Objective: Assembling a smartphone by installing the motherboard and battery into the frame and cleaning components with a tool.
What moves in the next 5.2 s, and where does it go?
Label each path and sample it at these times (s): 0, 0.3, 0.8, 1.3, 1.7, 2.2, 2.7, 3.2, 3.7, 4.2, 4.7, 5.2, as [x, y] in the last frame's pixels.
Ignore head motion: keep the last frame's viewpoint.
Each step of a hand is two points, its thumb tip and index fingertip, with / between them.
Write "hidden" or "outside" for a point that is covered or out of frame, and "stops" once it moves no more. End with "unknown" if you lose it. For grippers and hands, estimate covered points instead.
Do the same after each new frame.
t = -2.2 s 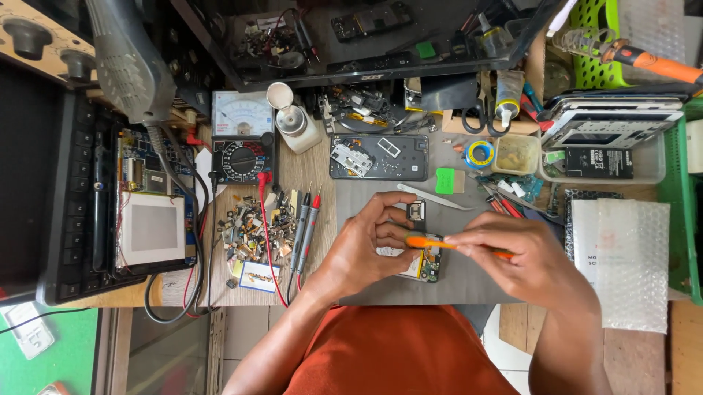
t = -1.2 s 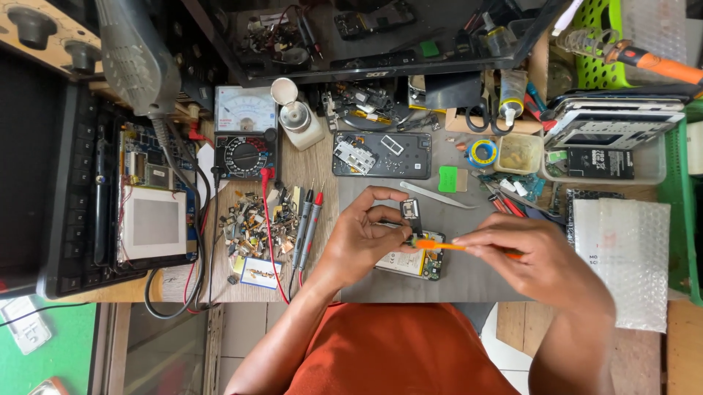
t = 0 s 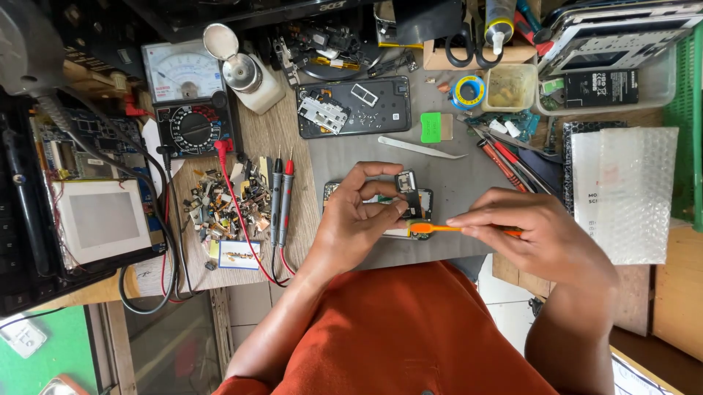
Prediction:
orange toothbrush: [457, 229] [450, 228] [454, 222] [459, 219] [454, 216] [460, 213] [462, 208] [460, 210] [447, 221] [448, 213] [499, 196] [489, 199]
small black phone circuit board: [411, 195] [412, 200] [415, 202] [408, 202] [411, 201] [408, 203] [410, 200] [408, 199] [409, 199] [411, 199] [408, 211] [403, 194]
left hand: [403, 204]/[399, 171] [400, 207]/[403, 177] [400, 247]/[408, 179] [388, 221]/[398, 179] [414, 233]/[402, 179] [409, 234]/[398, 180] [410, 231]/[402, 177] [409, 231]/[401, 177] [400, 239]/[401, 175] [407, 236]/[403, 178] [394, 206]/[409, 200] [389, 208]/[406, 190]
right hand: [470, 233]/[446, 223] [462, 230]/[439, 224] [467, 225]/[444, 215] [470, 225]/[449, 214] [464, 221]/[444, 212] [472, 219]/[448, 208] [472, 213]/[451, 204] [473, 215]/[450, 206] [456, 224]/[436, 218] [457, 216]/[437, 208] [513, 207]/[495, 186] [492, 211]/[480, 193]

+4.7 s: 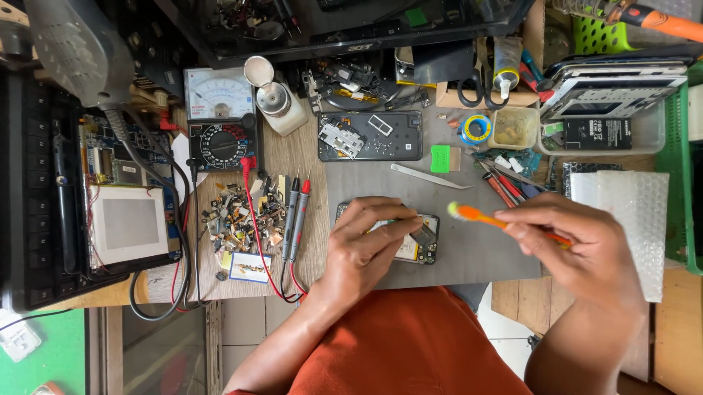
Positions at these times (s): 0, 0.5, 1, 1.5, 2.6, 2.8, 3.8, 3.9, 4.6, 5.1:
orange toothbrush: [503, 224] [493, 226] [473, 225] [479, 222] [504, 210] [491, 226] [465, 223] [464, 236] [472, 231] [466, 225]
small black phone circuit board: [418, 232] [414, 217] [410, 215] [413, 214] [401, 208] stops
left hand: [406, 226]/[420, 222] [399, 228]/[416, 213] [404, 223]/[412, 208] [399, 227]/[408, 216] [385, 223]/[397, 208] [385, 231]/[397, 214] [386, 230]/[398, 211] stops
right hand: [515, 235]/[500, 214] [496, 237]/[485, 219] [475, 234]/[465, 215] [483, 233]/[473, 212] [509, 218]/[503, 202] [496, 236]/[482, 220] [476, 239]/[458, 225] [476, 244]/[457, 229] [481, 242]/[462, 226] [476, 232]/[460, 220]

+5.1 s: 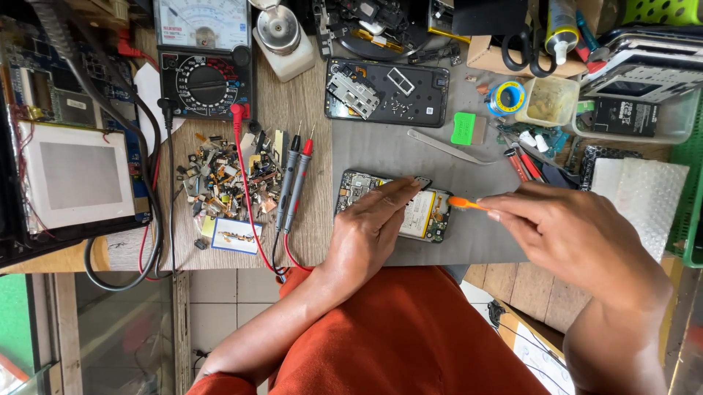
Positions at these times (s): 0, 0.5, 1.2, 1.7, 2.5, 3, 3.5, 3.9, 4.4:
orange toothbrush: [488, 207] [485, 210] [484, 206] [483, 211] [487, 208] [507, 206] [509, 208] stops
small black phone circuit board: [417, 185] [417, 188] [416, 187] [417, 188] [417, 187] [398, 162] [411, 168] [393, 164] [419, 164]
left hand: [400, 205]/[418, 185] [398, 205]/[416, 185] [398, 205]/[415, 185] [399, 205]/[416, 186] [397, 205]/[414, 183] [417, 219]/[406, 162] [362, 236]/[416, 170] [370, 245]/[398, 167] [371, 243]/[424, 169]
right hand: [499, 216]/[481, 202] [503, 217]/[481, 206] [501, 219]/[469, 198] [496, 222]/[479, 207] [501, 219]/[484, 209] [515, 222]/[500, 195] [519, 224]/[504, 198] stops

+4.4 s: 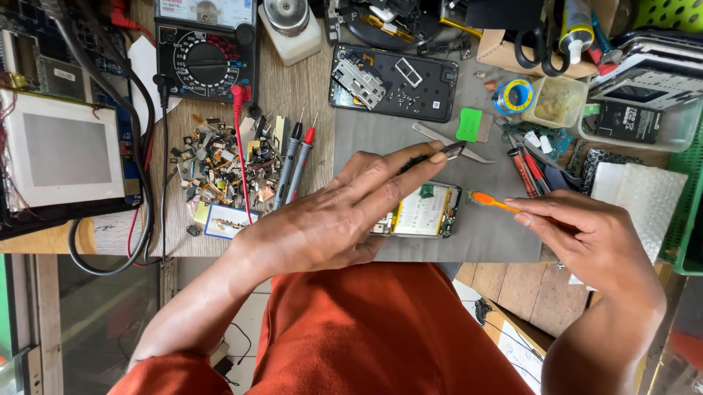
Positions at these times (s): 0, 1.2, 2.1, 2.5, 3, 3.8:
orange toothbrush: [517, 211] [516, 207] [509, 206] [501, 210] [503, 215] [546, 202]
small black phone circuit board: [432, 157] [502, 172] [501, 171] [500, 172] [499, 173] [491, 194]
open smartphone frame with battery: [404, 208] [436, 236] [444, 234] [445, 234] [446, 234] [439, 248]
left hand: [376, 236]/[439, 162] [435, 242]/[519, 173] [438, 251]/[517, 173] [434, 253]/[518, 174] [432, 258]/[520, 175] [442, 264]/[504, 200]
right hand: [525, 226]/[511, 201] [521, 214]/[511, 205] [515, 216]/[505, 204] [509, 221]/[499, 209] [508, 224]/[500, 213] [512, 216]/[509, 190]

